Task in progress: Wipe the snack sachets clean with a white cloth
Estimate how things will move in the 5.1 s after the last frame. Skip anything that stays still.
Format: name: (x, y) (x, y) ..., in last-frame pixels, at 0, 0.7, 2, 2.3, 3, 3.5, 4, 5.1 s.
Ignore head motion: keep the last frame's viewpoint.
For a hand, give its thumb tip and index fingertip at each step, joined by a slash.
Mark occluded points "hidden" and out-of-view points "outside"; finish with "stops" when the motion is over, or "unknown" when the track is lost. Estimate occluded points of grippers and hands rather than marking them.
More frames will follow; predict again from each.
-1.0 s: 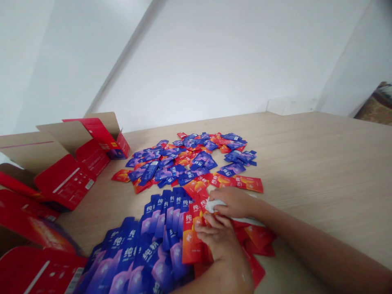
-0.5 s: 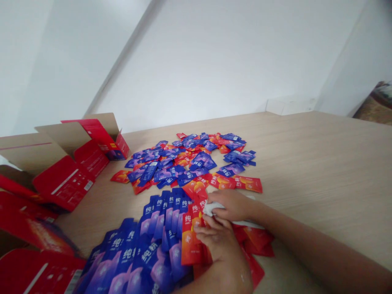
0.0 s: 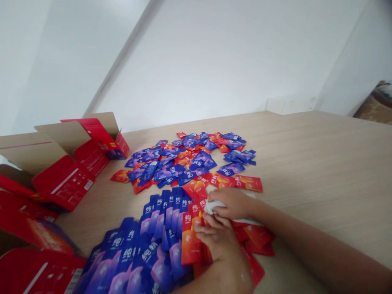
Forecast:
white cloth: (213, 207) (215, 198) (213, 207) (216, 197) (215, 204) (215, 200) (214, 203) (212, 207)
left hand: (216, 234)/(215, 218) (215, 234)/(215, 218) (223, 234)/(217, 217) (219, 234)/(216, 218) (216, 234)/(215, 218) (215, 233)/(215, 218) (216, 234)/(215, 218) (229, 231)/(218, 217)
right hand: (218, 209)/(212, 204) (219, 201)/(215, 197) (218, 209)/(212, 204) (220, 201)/(216, 198) (219, 208)/(213, 204) (219, 204)/(214, 200) (219, 207)/(213, 202) (217, 211)/(211, 206)

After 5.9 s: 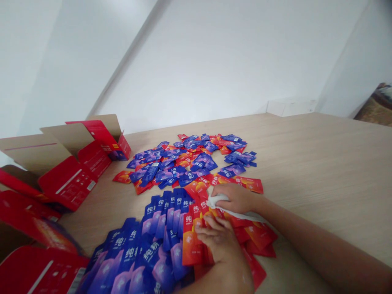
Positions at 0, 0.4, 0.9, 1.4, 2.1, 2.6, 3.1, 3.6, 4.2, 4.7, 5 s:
white cloth: (216, 200) (216, 199) (216, 201) (216, 202) (213, 209) (214, 207) (214, 206) (213, 207) (216, 202) (215, 203) (212, 211)
right hand: (219, 206)/(213, 201) (219, 202)/(215, 199) (220, 207)/(215, 203) (219, 208)/(214, 203) (218, 214)/(213, 208) (218, 213)/(214, 208) (218, 211)/(213, 206) (217, 211)/(213, 207) (219, 206)/(216, 202) (218, 206)/(216, 203) (217, 215)/(212, 210)

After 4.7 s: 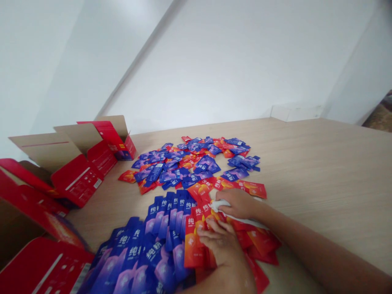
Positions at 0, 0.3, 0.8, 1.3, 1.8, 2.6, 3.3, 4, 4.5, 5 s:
white cloth: (219, 205) (215, 213) (217, 212) (217, 211) (215, 214) (219, 203) (216, 212) (217, 207) stops
left hand: (219, 236)/(218, 223) (220, 235)/(218, 222) (226, 235)/(220, 224) (221, 238)/(219, 223) (231, 235)/(221, 223) (220, 236)/(219, 223) (219, 238)/(218, 222) (224, 236)/(219, 224) (218, 236)/(218, 223) (218, 236)/(218, 223)
right hand: (222, 208)/(219, 205) (220, 217)/(216, 212) (221, 214)/(217, 210) (220, 214)/(217, 210) (220, 216)/(215, 211) (222, 207)/(219, 204) (220, 214)/(215, 209) (220, 210)/(218, 207) stops

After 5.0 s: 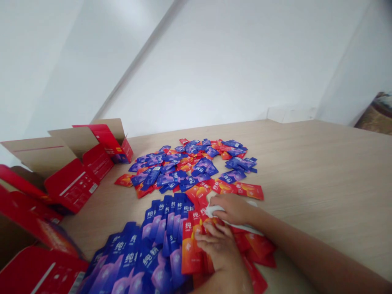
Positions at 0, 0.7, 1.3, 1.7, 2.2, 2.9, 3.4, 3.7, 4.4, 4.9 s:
white cloth: (213, 210) (217, 214) (216, 219) (219, 207) (219, 208) (216, 214) (212, 216) (215, 205) (214, 214) (214, 212)
right hand: (216, 214)/(213, 210) (220, 219)/(216, 216) (220, 222)/(217, 218) (222, 212)/(219, 209) (222, 213)/(220, 209) (220, 218)/(217, 214) (216, 219)/(212, 215) (218, 210)/(214, 207) (218, 219)/(214, 213) (217, 218)/(213, 212)

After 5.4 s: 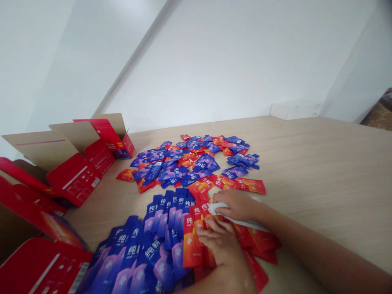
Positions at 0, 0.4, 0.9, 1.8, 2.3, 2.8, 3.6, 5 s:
right hand: (219, 212)/(216, 207) (219, 213)/(216, 208) (219, 209)/(216, 205) (222, 204)/(219, 201) (221, 206)/(219, 203) (222, 205)/(220, 202) (221, 210)/(218, 206) (217, 216)/(214, 210)

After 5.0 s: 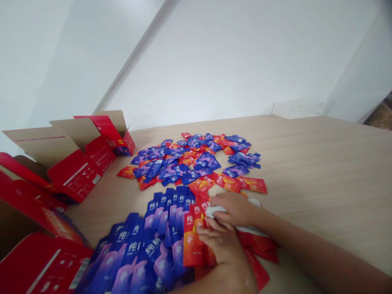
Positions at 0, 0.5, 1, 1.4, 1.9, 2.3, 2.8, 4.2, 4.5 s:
white cloth: (214, 211) (215, 211) (216, 209) (216, 204) (216, 206) (219, 203) (218, 203) (216, 208) (215, 206)
left hand: (220, 235)/(217, 220) (229, 232)/(221, 222) (225, 233)/(219, 222) (229, 232)/(220, 222) (223, 234)/(218, 221) (219, 236)/(217, 221) stops

